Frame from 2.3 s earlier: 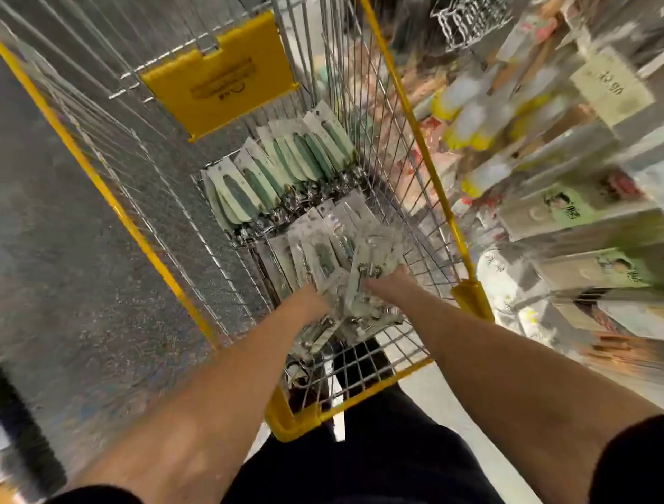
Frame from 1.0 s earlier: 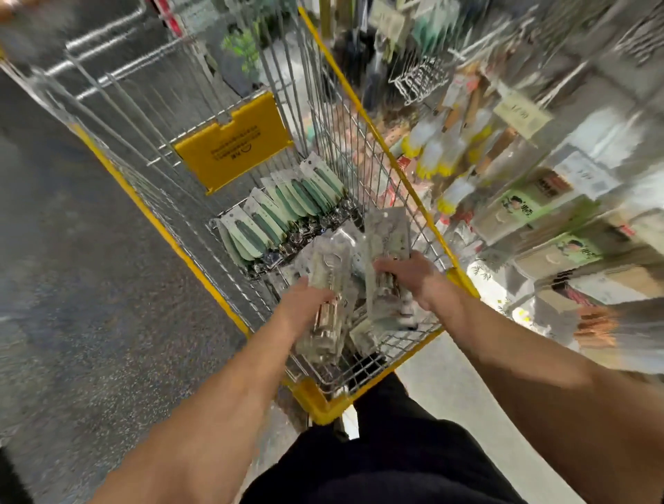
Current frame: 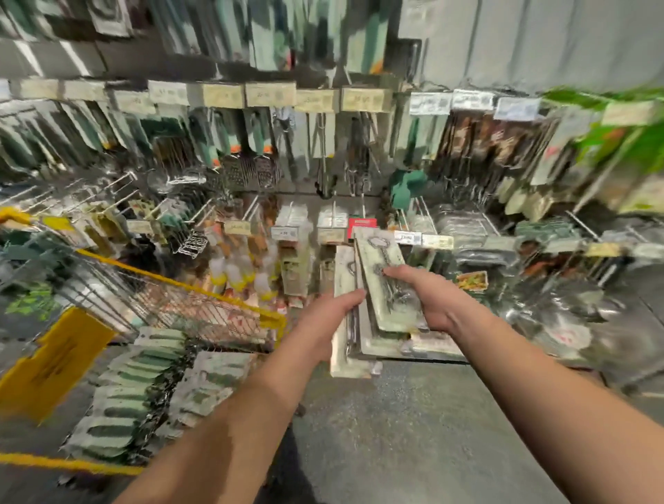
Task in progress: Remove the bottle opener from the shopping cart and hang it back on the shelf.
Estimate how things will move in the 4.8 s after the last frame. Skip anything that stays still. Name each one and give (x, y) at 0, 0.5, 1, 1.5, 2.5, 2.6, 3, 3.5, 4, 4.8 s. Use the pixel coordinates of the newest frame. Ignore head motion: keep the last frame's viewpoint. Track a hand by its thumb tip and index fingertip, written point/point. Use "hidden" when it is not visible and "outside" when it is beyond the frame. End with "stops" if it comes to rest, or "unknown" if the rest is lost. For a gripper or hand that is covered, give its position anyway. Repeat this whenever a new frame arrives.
carded metal corkscrew bottle opener: (387, 279) outside outside outside outside outside outside outside outside outside
carded metal corkscrew bottle opener: (369, 310) (636, 330) outside outside outside outside outside outside outside outside
carded metal corkscrew bottle opener: (350, 315) (608, 333) outside outside outside outside outside outside outside outside
left hand: (373, 290)/(366, 293) (645, 325)/(637, 309) outside outside outside outside outside outside outside outside
right hand: (385, 273)/(381, 274) outside/(638, 289) outside outside outside outside outside outside outside outside

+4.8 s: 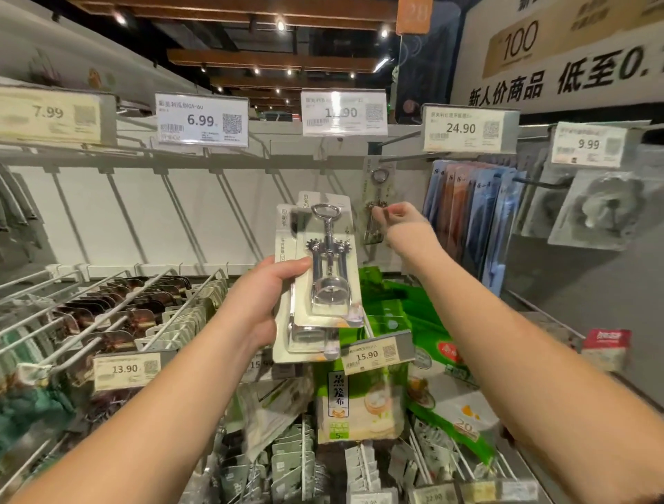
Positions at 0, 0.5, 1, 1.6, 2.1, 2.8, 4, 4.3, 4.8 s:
carded metal corkscrew bottle opener: (329, 260) (359, 281) (401, 270) (447, 239) (413, 218) (385, 204) stops
carded metal corkscrew bottle opener: (305, 289) (331, 305) (346, 296) (342, 297) (332, 295) (316, 274) (360, 278) (394, 275) (436, 248)
left hand: (314, 266)/(311, 260) (351, 287)/(345, 268) (352, 266)/(346, 258) (341, 269)/(347, 268) (328, 267)/(334, 264) (313, 250)/(319, 249) (354, 254)/(360, 251) (386, 249)/(391, 254) (425, 225)/(423, 227)
right hand: (373, 209)/(381, 208) (332, 299)/(368, 263) (389, 294)/(424, 261) (426, 260)/(477, 225) (395, 244)/(435, 221) (371, 218)/(404, 206) (345, 305)/(371, 270) (378, 306)/(412, 269) (419, 277)/(467, 238)

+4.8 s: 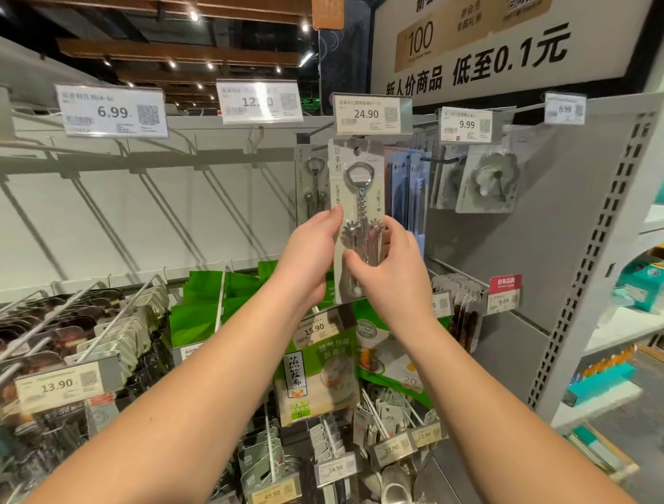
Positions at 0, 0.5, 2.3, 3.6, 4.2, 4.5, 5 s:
carded metal corkscrew bottle opener: (360, 220) (366, 209) (319, 190) hidden hidden hidden hidden
left hand: (347, 199)/(348, 204) (342, 198)/(343, 206) (294, 202)/(291, 197) unknown
right hand: (348, 247)/(385, 209) (354, 226)/(393, 192) (309, 213)/(344, 190) unknown

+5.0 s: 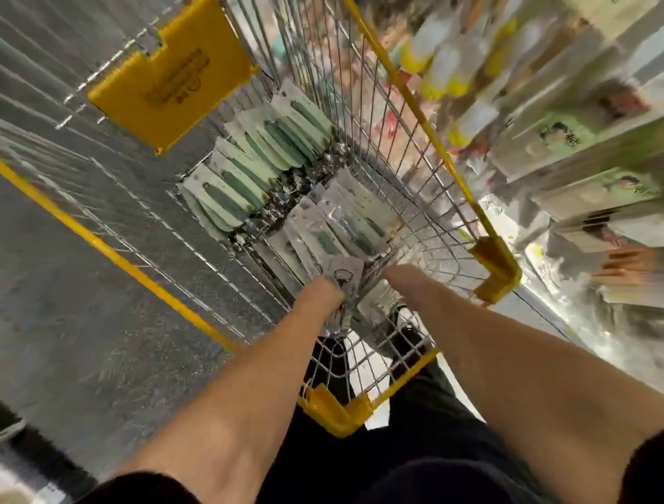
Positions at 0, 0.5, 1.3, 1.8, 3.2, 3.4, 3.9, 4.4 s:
carded metal corkscrew bottle opener: (380, 296) (377, 283) (383, 316) (525, 360) hidden hidden hidden hidden
carded metal corkscrew bottle opener: (340, 291) (347, 295) (335, 285) (400, 278) hidden hidden hidden hidden
left hand: (342, 293)/(328, 290) (344, 288)/(332, 291) (336, 268)/(329, 270) (392, 240)/(381, 240) unknown
right hand: (386, 276)/(388, 282) (378, 283)/(391, 275) (378, 279)/(382, 291) (459, 305)/(438, 253) unknown

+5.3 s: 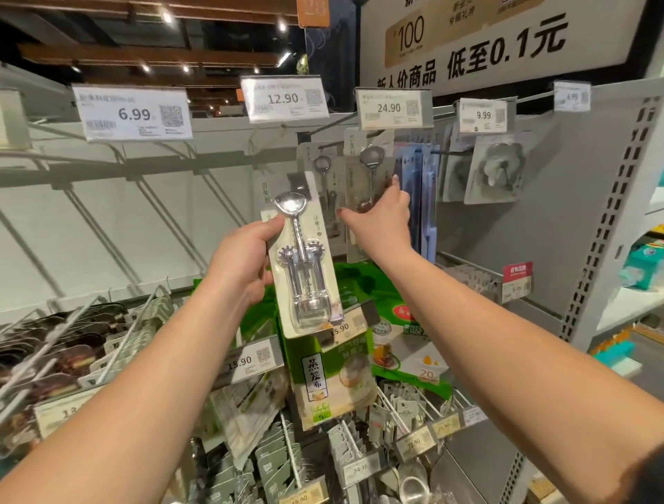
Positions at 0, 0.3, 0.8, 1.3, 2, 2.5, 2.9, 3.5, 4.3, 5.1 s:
carded metal corkscrew bottle opener: (370, 194) (349, 192) (332, 192) (329, 191) (322, 179) stops
carded metal corkscrew bottle opener: (302, 255) (290, 254) (283, 255) (292, 253) (348, 235) (387, 216) (384, 206) (375, 203) (336, 191) (332, 194)
left hand: (287, 219)/(296, 226) (277, 222)/(286, 227) (266, 228)/(272, 230) (277, 225)/(283, 227) (335, 203)/(339, 210) (376, 183)/(375, 189) (380, 159)/(366, 176) (363, 179)/(363, 179) (312, 193)/(318, 186) (281, 218)/(288, 211)
right hand: (340, 206)/(395, 180) (322, 199)/(375, 175) (314, 199)/(356, 176) (309, 201)/(353, 176) (326, 263)/(365, 215) (373, 238)/(408, 197) (372, 222)/(408, 182) (367, 221)/(394, 186) (327, 209)/(353, 186) (346, 221)/(368, 206)

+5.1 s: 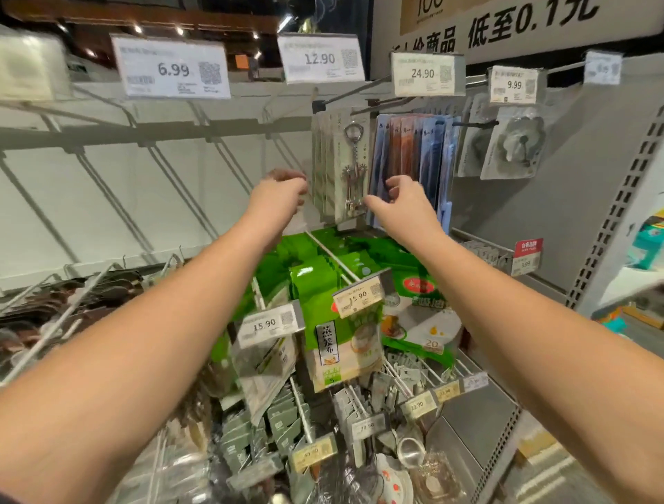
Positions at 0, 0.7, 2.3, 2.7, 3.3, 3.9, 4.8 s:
left hand: (302, 189)/(310, 181) outside unknown
right hand: (367, 194)/(387, 179) outside unknown

